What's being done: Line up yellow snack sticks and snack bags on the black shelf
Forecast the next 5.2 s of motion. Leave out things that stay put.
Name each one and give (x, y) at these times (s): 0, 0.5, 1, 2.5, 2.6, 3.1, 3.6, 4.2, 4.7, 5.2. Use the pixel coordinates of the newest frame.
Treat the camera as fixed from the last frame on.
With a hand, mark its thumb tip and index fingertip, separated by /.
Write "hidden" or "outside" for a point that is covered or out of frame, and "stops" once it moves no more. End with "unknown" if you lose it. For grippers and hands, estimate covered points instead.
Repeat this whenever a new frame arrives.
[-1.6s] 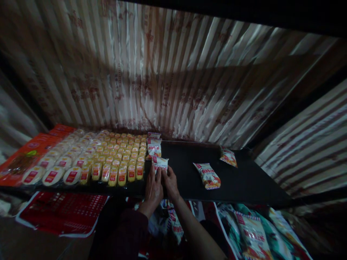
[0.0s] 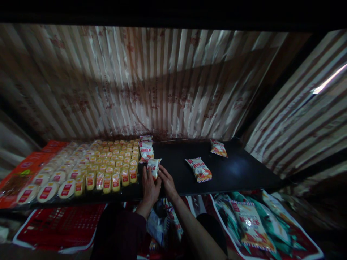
white and orange snack bag: (154, 168) (155, 171) (155, 173) (156, 175) (156, 175) (155, 171) (151, 163) (148, 159) stops
left hand: (157, 177)/(150, 167) (158, 181)/(151, 168) (157, 184)/(151, 171) (152, 185)/(150, 173) (152, 184)/(150, 173) (151, 183)/(149, 172) (149, 181)/(148, 168) stops
right hand: (159, 171)/(158, 165) (160, 172)/(159, 167) (160, 171)/(159, 167) (161, 171)/(158, 168) (159, 173)/(158, 168) (157, 175)/(159, 167) (153, 165)/(156, 158) (151, 162)/(154, 156) (149, 161)/(153, 154) (152, 167)/(157, 161)

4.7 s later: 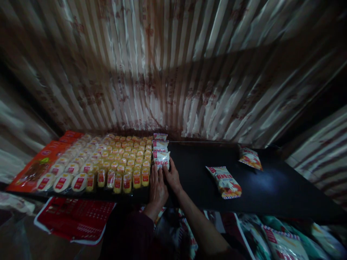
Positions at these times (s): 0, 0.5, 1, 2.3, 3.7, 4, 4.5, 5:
white and orange snack bag: hidden hidden hidden (169, 232) (171, 237) (170, 233) (172, 230) (178, 229)
left hand: (162, 183)/(161, 168) (162, 185)/(163, 171) (162, 220)/(168, 204) (166, 252)/(165, 222) (168, 225)/(166, 217) (169, 219)/(165, 215) (166, 213)/(162, 207) (172, 225)/(172, 212)
right hand: (164, 165)/(169, 156) (167, 172)/(172, 165) (175, 205)/(174, 195) (175, 239)/(171, 231) (178, 242)/(172, 227) (178, 243)/(174, 230) (182, 246)/(178, 226) (184, 246)/(183, 220)

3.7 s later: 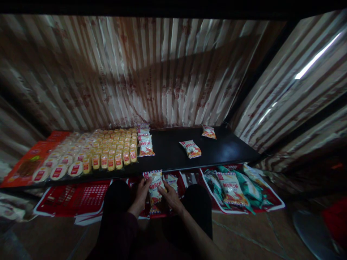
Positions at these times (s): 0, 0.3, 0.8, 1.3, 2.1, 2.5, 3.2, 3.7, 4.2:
white and orange snack bag: (155, 186) (154, 184) (156, 183) (159, 179) (159, 186) (160, 185) (163, 177) (161, 174) (163, 167)
left hand: (152, 177)/(152, 177) (152, 174)/(151, 176) (151, 174)/(149, 173) (155, 177)/(155, 172) (156, 173)/(151, 172) (156, 171)/(151, 172) (154, 176)/(152, 173) (155, 173)/(154, 173) (158, 167)/(156, 167)
right hand: (159, 186)/(156, 183) (159, 186)/(158, 183) (161, 186)/(160, 180) (163, 186)/(163, 176) (160, 194)/(159, 180) (158, 192)/(160, 182) (169, 182)/(168, 174) (170, 177)/(164, 174) (171, 170)/(168, 166)

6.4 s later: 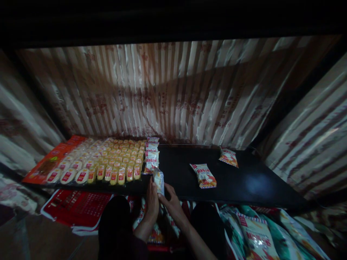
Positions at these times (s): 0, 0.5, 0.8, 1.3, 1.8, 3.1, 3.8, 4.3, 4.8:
white and orange snack bag: (158, 183) (157, 179) (154, 172) (154, 169) (153, 167) (153, 166) stops
left hand: (154, 182)/(154, 178) (155, 183)/(149, 177) (152, 178)/(147, 172) (151, 179)/(149, 170) (150, 176)/(148, 168) (152, 175)/(149, 164) stops
right hand: (159, 193)/(160, 183) (164, 183)/(162, 176) (156, 179)/(159, 171) (156, 174)/(158, 170) (155, 172)/(159, 168) (160, 163)/(160, 159) (163, 156)/(160, 153) (159, 157)/(159, 153) (158, 157)/(158, 154)

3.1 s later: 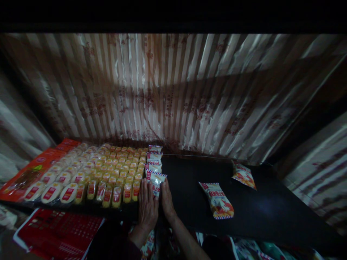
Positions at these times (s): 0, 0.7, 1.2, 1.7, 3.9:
left hand: (153, 197)/(150, 183) (155, 196)/(152, 183) (155, 196)/(152, 182) (155, 196)/(151, 183) (162, 255)/(157, 242)
right hand: (164, 182)/(164, 175) (168, 173)/(163, 167) (163, 173)/(162, 167) (162, 174)/(161, 167) outside/(172, 240)

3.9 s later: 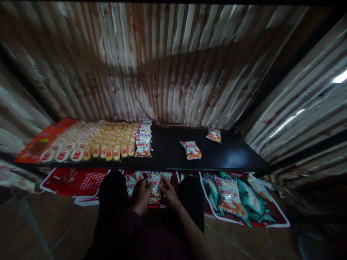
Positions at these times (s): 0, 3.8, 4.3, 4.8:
white and orange snack bag: (155, 188) (147, 190) (150, 189) (156, 188)
left hand: (153, 183)/(149, 179) (141, 182)/(146, 180) (143, 180)/(148, 180) (150, 180)/(152, 176)
right hand: (160, 185)/(160, 176) (157, 196)/(154, 188) (155, 197)/(155, 185) (155, 199)/(160, 183)

